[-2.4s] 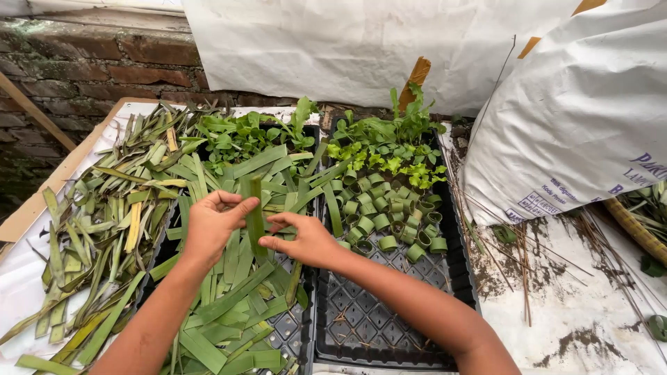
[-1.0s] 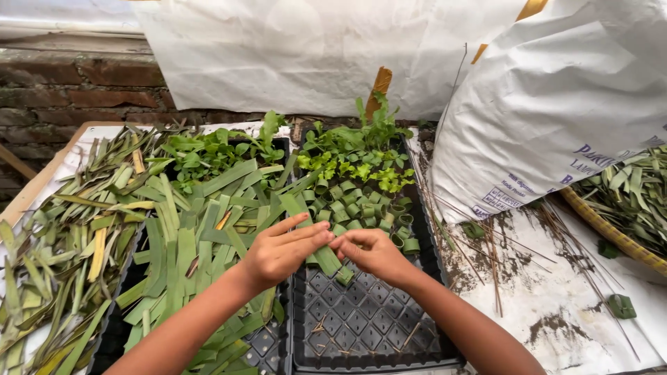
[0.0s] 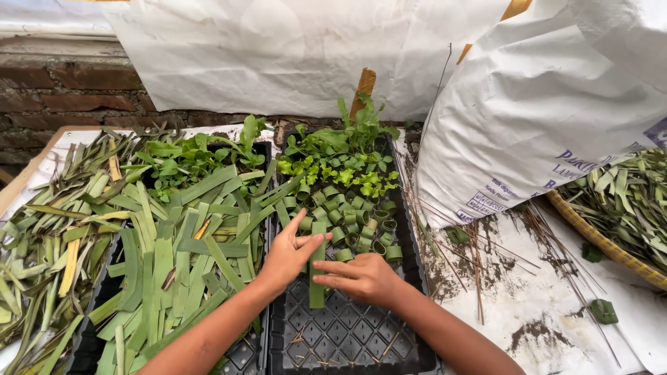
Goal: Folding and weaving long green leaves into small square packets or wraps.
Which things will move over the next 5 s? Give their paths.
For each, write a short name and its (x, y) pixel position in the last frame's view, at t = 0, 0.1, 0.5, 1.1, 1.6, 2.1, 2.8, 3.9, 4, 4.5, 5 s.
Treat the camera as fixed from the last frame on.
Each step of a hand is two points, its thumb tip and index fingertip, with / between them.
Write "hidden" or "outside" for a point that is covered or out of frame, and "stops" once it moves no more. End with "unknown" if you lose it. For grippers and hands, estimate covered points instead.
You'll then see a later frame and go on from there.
green leaf strip: (317, 265) (328, 272) (331, 258) (333, 252) (347, 254) (355, 233) (359, 229) hidden hidden hidden hidden
left hand: (319, 236)/(302, 210) (322, 236)/(306, 205) (325, 237)/(307, 204) (339, 256)/(327, 221) (363, 297)/(359, 266) (348, 278)/(329, 223) (355, 297)/(344, 233) (186, 242)/(190, 211) (222, 249)/(227, 213) (237, 230)/(247, 205) (292, 234)/(300, 214)
right hand: (334, 273)/(313, 277) (333, 265)/(323, 264) (319, 269)/(319, 249) (334, 263)/(324, 274) (343, 254)/(345, 246) (345, 242)/(339, 239) (358, 231)/(352, 229) (352, 229)/(348, 227) (352, 229)/(349, 227) (352, 229)/(349, 226) (317, 277)/(309, 256)

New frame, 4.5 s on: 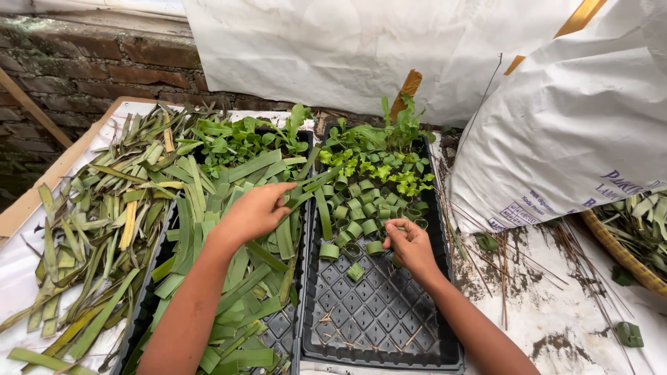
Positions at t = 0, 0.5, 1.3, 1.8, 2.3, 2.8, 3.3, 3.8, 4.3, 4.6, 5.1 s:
left hand: (286, 214)/(295, 191) (343, 223)/(351, 205) (249, 251)/(237, 209) (252, 297)/(206, 260) (243, 291)/(230, 248) (184, 239)/(152, 212) (206, 253)/(165, 222) (274, 291)/(240, 260) (233, 248)/(226, 235) (241, 264)/(222, 239) (231, 293)/(232, 268)
right hand: (389, 225)/(385, 223) (356, 266)/(349, 246) (358, 262)/(351, 255) (360, 259)/(354, 253) (362, 257)/(355, 251) (364, 255)/(357, 249) (365, 254)/(358, 248) (362, 242)/(357, 243) (371, 242)/(365, 243) (377, 237)/(370, 236) (379, 236)/(372, 233)

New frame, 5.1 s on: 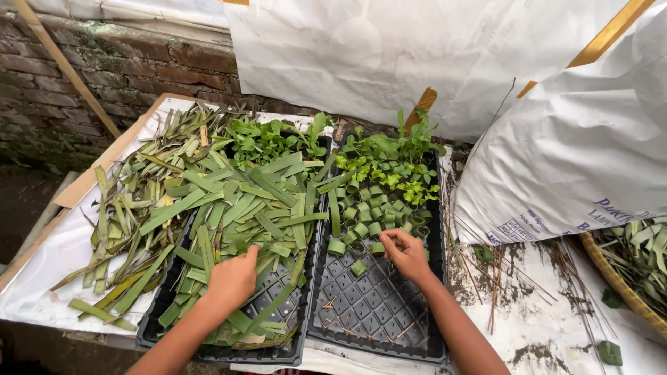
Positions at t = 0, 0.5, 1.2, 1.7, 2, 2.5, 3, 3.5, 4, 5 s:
green leaf strip for a small wrap: hidden hidden (320, 218) (352, 215) (347, 212) (347, 215) (358, 226) (359, 229) (363, 244) (359, 250)
left hand: (252, 274)/(254, 252) (265, 214)/(268, 204) (258, 235)/(266, 210) (342, 241)/(349, 201) (350, 231)/(344, 177) (348, 215)/(345, 187) (355, 232)/(362, 211) (352, 238)/(361, 219) (353, 243)/(373, 248) (344, 248)/(366, 262)
right hand: (385, 237)/(379, 234) (370, 231)/(365, 228) (340, 206)/(335, 204) (368, 193)/(363, 188) (357, 205)/(355, 201) (354, 239)/(353, 237) (365, 232)/(364, 225) (367, 232)/(364, 222) (360, 237)/(365, 235) (358, 247)/(362, 255)

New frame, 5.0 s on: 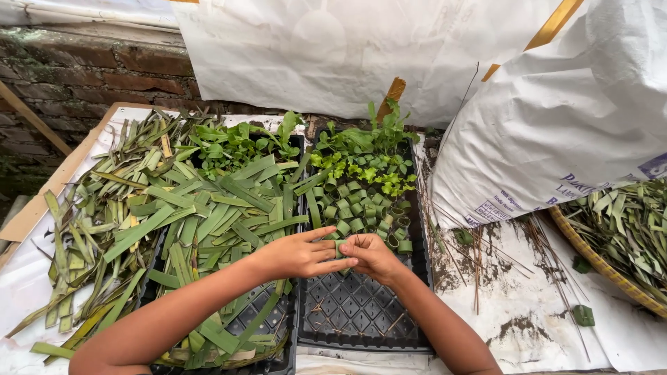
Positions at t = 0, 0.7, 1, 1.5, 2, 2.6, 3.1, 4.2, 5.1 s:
green leaf strip for a small wrap: (341, 248) (349, 241) (348, 238) (349, 235) (346, 237) (344, 234) (341, 229) (343, 237) (346, 245)
left hand: (325, 248)/(349, 260) (346, 239)/(343, 215) (343, 238)/(344, 220) (344, 242)/(339, 218) (344, 235)/(340, 221) (343, 236)/(339, 217) (338, 232)/(332, 214) (340, 242)/(334, 217) (343, 247)/(340, 217)
right hand: (340, 244)/(345, 252) (348, 243)/(354, 246) (347, 242)/(351, 245) (346, 241)/(351, 241) (343, 242)/(350, 239) (345, 237)/(351, 236) (357, 234)/(347, 219) (349, 242)/(347, 242) (350, 249)/(353, 252)

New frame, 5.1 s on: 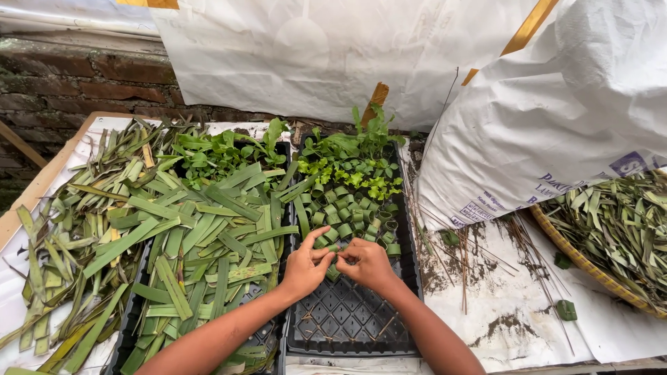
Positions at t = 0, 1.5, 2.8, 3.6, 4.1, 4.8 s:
left hand: (331, 256)/(327, 225) (331, 249)/(320, 228) (329, 249)/(318, 244) (332, 251)/(324, 250) (332, 251)/(325, 250) (329, 255)/(327, 245)
right hand: (338, 256)/(341, 260) (342, 246)/(342, 248) (339, 248)/(342, 249) (338, 251)/(341, 250) (337, 253)/(339, 250) (337, 252)/(345, 238)

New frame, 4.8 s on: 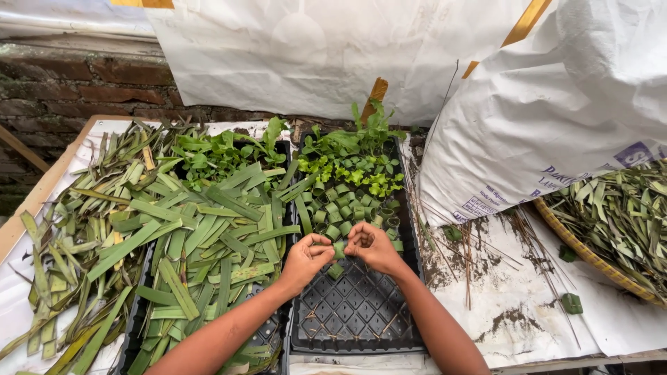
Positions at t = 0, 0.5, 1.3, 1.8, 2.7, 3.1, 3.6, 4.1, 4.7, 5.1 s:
left hand: (333, 252)/(330, 243) (330, 253)/(331, 242) (331, 248)/(327, 235) (335, 253)/(323, 252) (336, 251)/(322, 256) (329, 244)/(318, 244) (331, 243)/(318, 240) (326, 242)/(321, 235) (331, 243)/(322, 232) (287, 220)/(285, 203)
right hand: (341, 250)/(348, 235) (337, 252)/(339, 232) (342, 249)/(343, 233) (344, 251)/(349, 240) (341, 253)/(340, 250) (345, 235)/(348, 232) (341, 246)/(336, 249) (344, 244)/(341, 238) (345, 243)/(346, 241) (365, 226)/(366, 219)

